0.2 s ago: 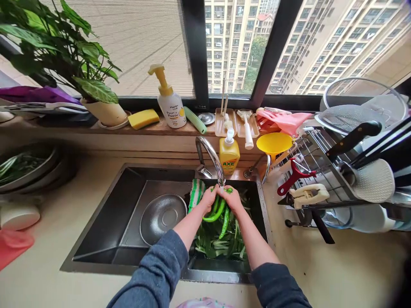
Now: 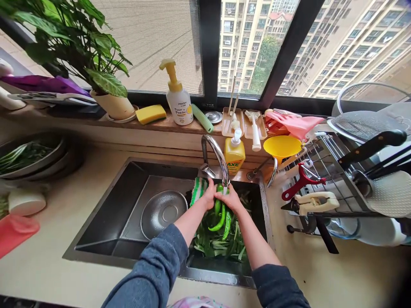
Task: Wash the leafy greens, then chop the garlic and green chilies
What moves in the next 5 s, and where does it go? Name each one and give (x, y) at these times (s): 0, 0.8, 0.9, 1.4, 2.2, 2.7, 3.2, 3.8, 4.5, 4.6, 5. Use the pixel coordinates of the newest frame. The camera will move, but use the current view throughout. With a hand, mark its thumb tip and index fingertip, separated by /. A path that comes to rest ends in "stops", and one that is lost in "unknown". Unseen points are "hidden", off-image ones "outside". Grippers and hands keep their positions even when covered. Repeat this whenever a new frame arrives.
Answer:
bunch of green chilies: (222, 214) (217, 203) (214, 198) (217, 197) (222, 201) (220, 201) (220, 195) (220, 201) (217, 200) (218, 192) (217, 194)
left hand: (213, 176)/(227, 183) (223, 203)/(227, 196) (218, 197)/(223, 194) (223, 201)/(227, 196) unknown
right hand: (218, 195)/(222, 185) (225, 182)/(223, 182) (221, 195)/(222, 187) (226, 189)/(224, 191) (222, 193)/(222, 191) (217, 195)/(221, 191) (222, 196)/(221, 191) (219, 191)/(220, 185) (215, 186)/(218, 182) (213, 191)/(217, 182) (217, 189)/(217, 184)

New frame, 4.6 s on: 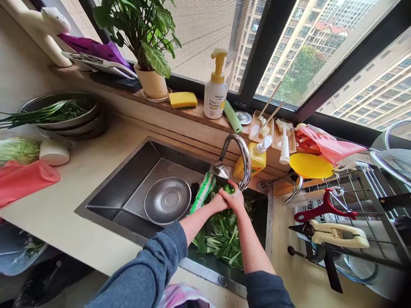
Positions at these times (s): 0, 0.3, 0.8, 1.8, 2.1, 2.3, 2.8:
right hand: (223, 191)/(228, 183) (228, 190)/(228, 185) (224, 209)/(234, 192) (232, 197)/(235, 187) (228, 190)/(235, 184) (232, 191)/(236, 184) (236, 197)/(237, 187)

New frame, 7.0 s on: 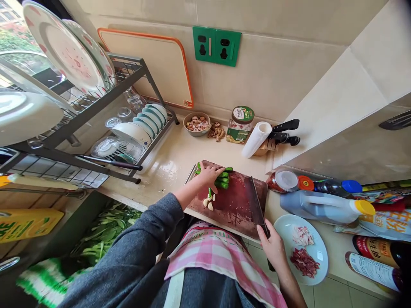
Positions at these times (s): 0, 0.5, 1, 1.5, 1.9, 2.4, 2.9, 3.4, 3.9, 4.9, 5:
black-handled cleaver: (256, 205) (253, 205) (257, 208) (256, 205) (261, 208) (261, 207) (264, 205) (263, 206) (263, 205) (256, 195) (256, 195)
peeled garlic cloves: (209, 201) (209, 201) (209, 201) (213, 202) (222, 199) (221, 199) (243, 203) (244, 202) (246, 202) stops
left hand: (217, 192)/(226, 168) (223, 184)/(224, 169) (217, 186)/(217, 180) (215, 211)/(219, 201) (218, 204)/(223, 197) (226, 205)/(223, 193) (243, 206)/(246, 197) (248, 207)/(250, 202) (252, 200)/(252, 201) stops
right hand: (260, 227)/(260, 217) (260, 228)/(260, 218) (261, 230)/(263, 221) (262, 228)/(262, 220) (266, 231)/(265, 223) (267, 229)/(268, 222) (271, 228)/(269, 220) (267, 229)/(267, 218) (267, 228)/(265, 218) (264, 218)/(261, 210) (264, 218)/(261, 210)

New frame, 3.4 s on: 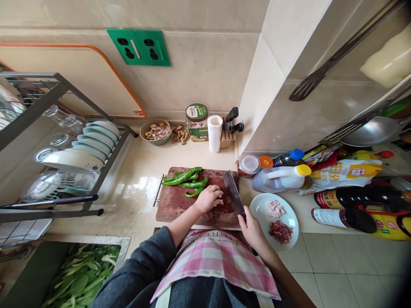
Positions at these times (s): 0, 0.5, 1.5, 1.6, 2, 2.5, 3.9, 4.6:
black-handled cleaver: (234, 195) (234, 194) (226, 187) (226, 188) (224, 185) (226, 186) (226, 191) (226, 191)
left hand: (223, 201)/(223, 196) (224, 193)/(225, 194) (224, 193)/(225, 195) (224, 194)/(225, 196) (223, 193)/(225, 195) (223, 193)/(225, 196) (221, 195)/(222, 196) (216, 206)/(215, 207)
right hand: (241, 215)/(241, 205) (241, 215)/(239, 206) (236, 206)/(235, 200) (237, 207)/(234, 200) (235, 205)/(234, 199) (237, 204)/(234, 198) (240, 208)/(236, 204) (237, 210)/(234, 205)

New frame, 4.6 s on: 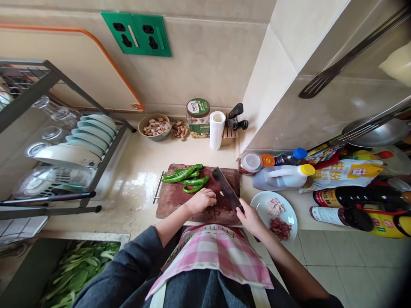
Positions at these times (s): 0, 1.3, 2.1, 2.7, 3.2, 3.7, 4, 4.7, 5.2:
black-handled cleaver: (227, 189) (228, 188) (225, 191) (225, 191) (220, 203) (219, 203) (219, 215) (244, 209) (239, 199)
peeled garlic cloves: (215, 198) (215, 195) (224, 190) (225, 191) stops
left hand: (217, 204)/(216, 205) (213, 194)/(215, 192) (218, 196)/(221, 198) (220, 195)/(222, 197) (221, 189)/(224, 190) (226, 191)/(226, 194) (226, 191)/(234, 190) (229, 197)/(233, 189) (228, 198)/(230, 189)
right hand: (238, 208)/(234, 202) (237, 208)/(233, 203) (235, 213)/(233, 207) (234, 212)/(232, 206) (230, 221)/(227, 212) (227, 225)/(225, 218) (233, 250)/(229, 239) (246, 236)/(246, 230) (241, 222)/(241, 218)

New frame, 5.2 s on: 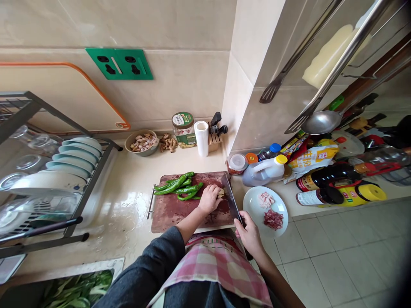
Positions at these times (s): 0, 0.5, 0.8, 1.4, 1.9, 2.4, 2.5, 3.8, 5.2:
black-handled cleaver: (231, 198) (233, 197) (227, 193) (222, 191) (221, 191) (224, 192) (224, 192) (215, 194) (223, 190)
left hand: (222, 199)/(222, 190) (222, 199)/(223, 191) (221, 196)/(222, 194) (219, 196)/(220, 194) (216, 197)/(218, 194) (215, 200)/(216, 195) (215, 199)/(216, 196) (212, 199)/(212, 201) (213, 194)/(216, 190)
right hand: (236, 218)/(236, 215) (237, 218)/(237, 213) (234, 216)/(232, 210) (231, 215)/(230, 212) (230, 213)/(228, 210) (232, 213)/(230, 207) (232, 214)/(230, 208) (226, 214)/(224, 212) (231, 209)/(229, 207)

